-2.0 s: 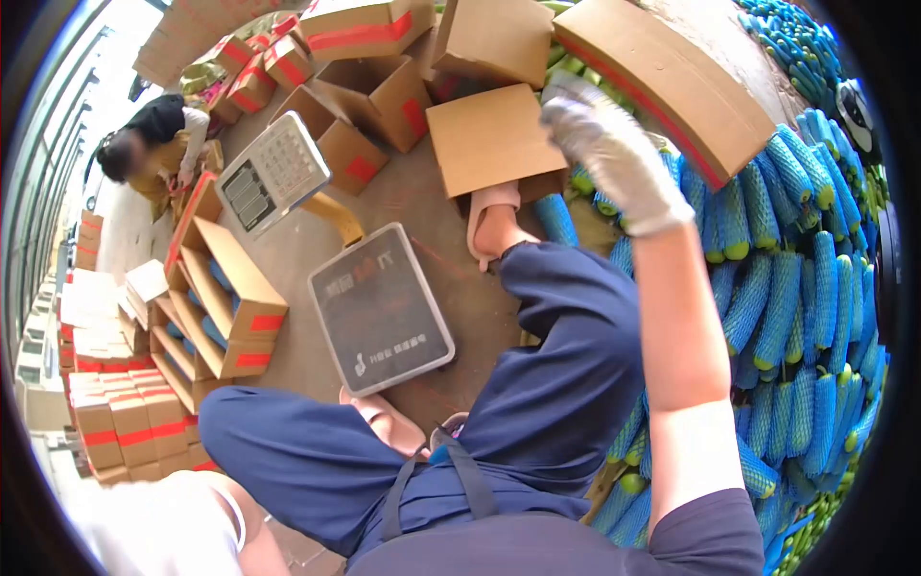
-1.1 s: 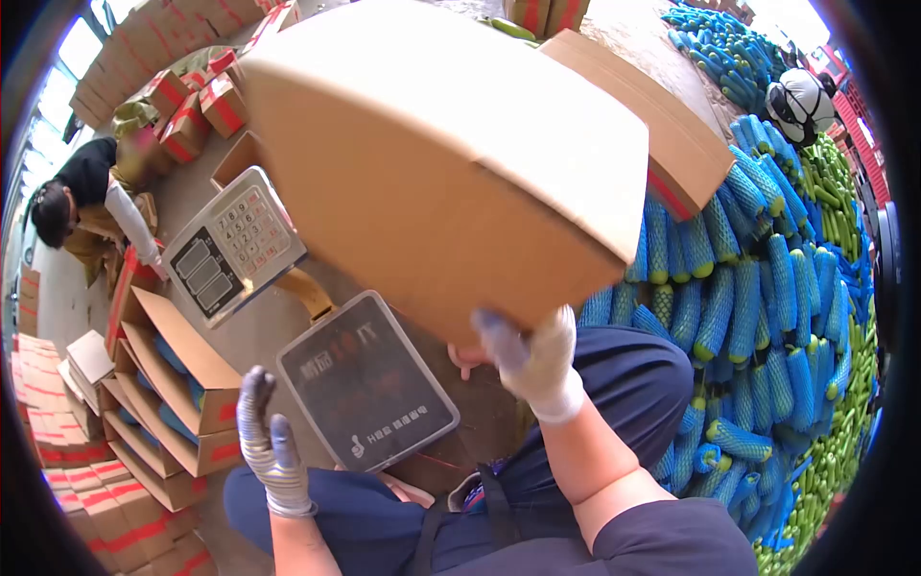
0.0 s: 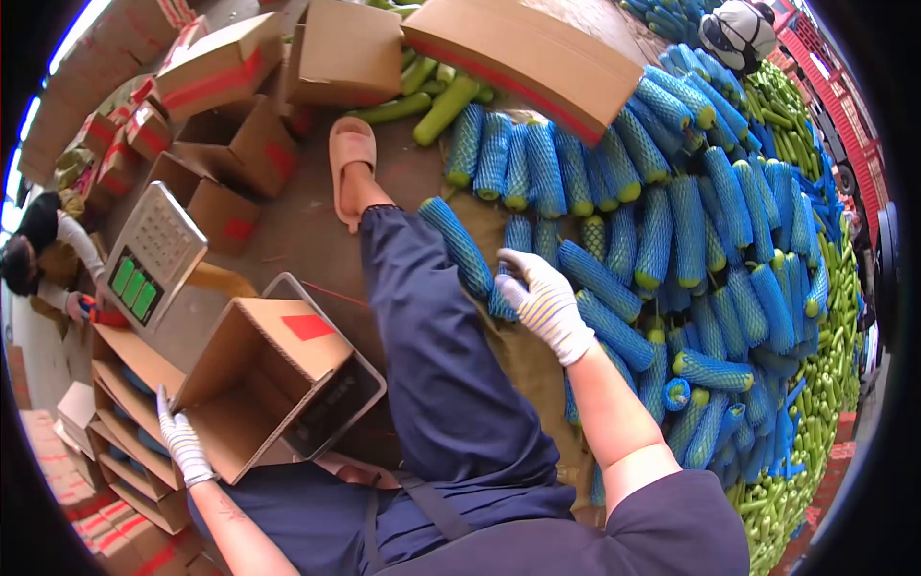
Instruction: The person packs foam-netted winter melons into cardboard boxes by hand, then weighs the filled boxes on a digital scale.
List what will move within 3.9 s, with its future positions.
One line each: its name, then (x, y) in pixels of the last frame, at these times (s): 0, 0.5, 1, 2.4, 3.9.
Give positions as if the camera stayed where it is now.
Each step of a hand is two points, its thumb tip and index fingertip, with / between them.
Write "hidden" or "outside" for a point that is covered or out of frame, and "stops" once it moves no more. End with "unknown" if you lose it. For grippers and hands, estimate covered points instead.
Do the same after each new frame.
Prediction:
winter melon in blue foam net: (512, 262) (514, 256) (496, 288) (208, 386) hidden
winter melon in blue foam net: hidden (612, 372) (612, 372) (563, 383) (134, 425)
left hand: (181, 417)/(160, 384) (168, 413)/(141, 393) (336, 383)/(324, 335) (224, 409)/(200, 365) (138, 479)/(117, 402)
right hand: (499, 285)/(502, 260) (491, 283)/(536, 268) (528, 319)/(495, 289) (594, 395)/(548, 394) (188, 472)/(151, 384)

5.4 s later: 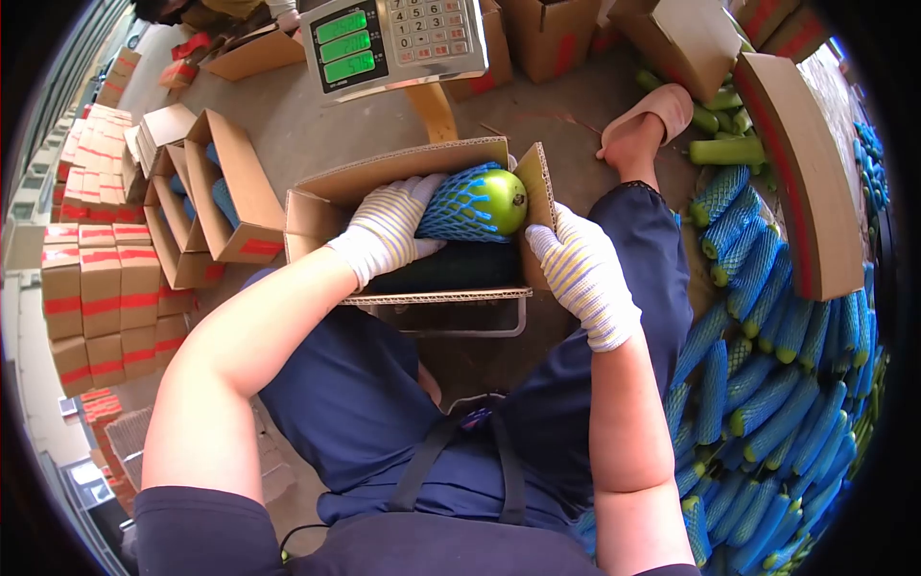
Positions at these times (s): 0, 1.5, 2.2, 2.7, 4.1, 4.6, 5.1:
open cardboard box with red tape: (420, 230) (407, 239) (460, 242) (443, 235) (430, 225) stops
winter melon in blue foam net: hidden hidden hidden hidden (677, 332) (448, 251) (458, 246)
winter melon in blue foam net: (712, 390) (712, 390) (712, 390) (712, 390) (712, 390) (712, 390) (713, 369)
left hand: (434, 241)/(443, 179) (320, 227)/(334, 209) (409, 313)/(406, 277) (468, 248)/(443, 240) (701, 413)/(675, 292) (440, 293)/(454, 218) (459, 280)/(457, 224)
right hand: (537, 228)/(536, 212) (662, 270)/(650, 242) (649, 444)/(680, 434) (645, 432)/(671, 422) (737, 476)/(716, 406) (648, 420)/(669, 414) (697, 388)/(730, 368)

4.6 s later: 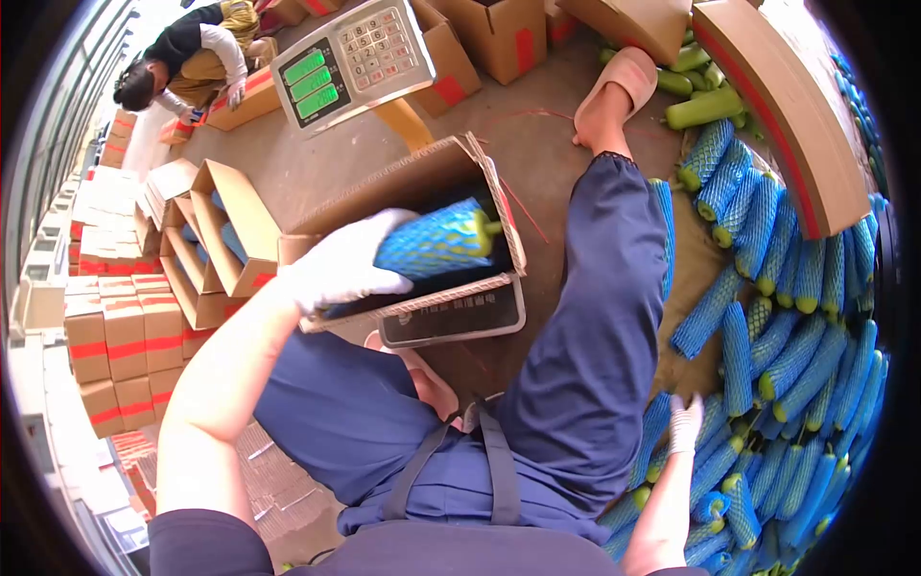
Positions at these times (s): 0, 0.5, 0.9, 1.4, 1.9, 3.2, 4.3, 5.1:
open cardboard box with red tape: (403, 238) (403, 238) (403, 238) (403, 238) (403, 238) (403, 238) (409, 221) (435, 248)
winter melon in blue foam net: (417, 248) (441, 249) (439, 255) (439, 255) (439, 255) (439, 255) hidden (419, 277)
winter melon in blue foam net: (737, 357) (734, 336) (741, 340) (693, 245) (416, 187) (427, 205) stops
left hand: (411, 285)/(419, 217) (446, 280)/(438, 229) (409, 251)/(407, 201) (387, 266)/(390, 207) (352, 265)/(311, 170) (408, 237)/(417, 199) (499, 232)/(504, 217) (490, 264)/(505, 232)
right hand: (673, 401)/(696, 391) (720, 359)/(751, 331) (726, 364)/(745, 340) (793, 301)/(764, 169) (383, 217)/(403, 164) (639, 296)/(629, 257) (509, 251)/(537, 193) (512, 254)/(533, 200)

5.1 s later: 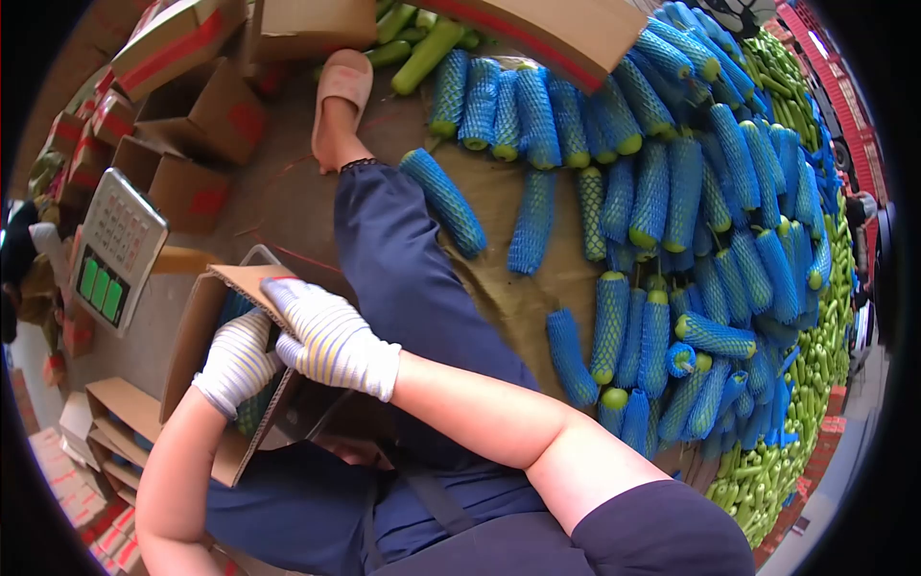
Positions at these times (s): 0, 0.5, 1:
open cardboard box with red tape: (242, 367) (233, 362) (186, 390)
winter melon in blue foam net: (256, 392) (250, 373) (118, 431)
left hand: (289, 348)/(285, 312) (251, 388)/(244, 346) (96, 482)/(42, 418)
right hand: (284, 338)/(271, 281) (286, 329)/(266, 279) (272, 376)/(261, 291)

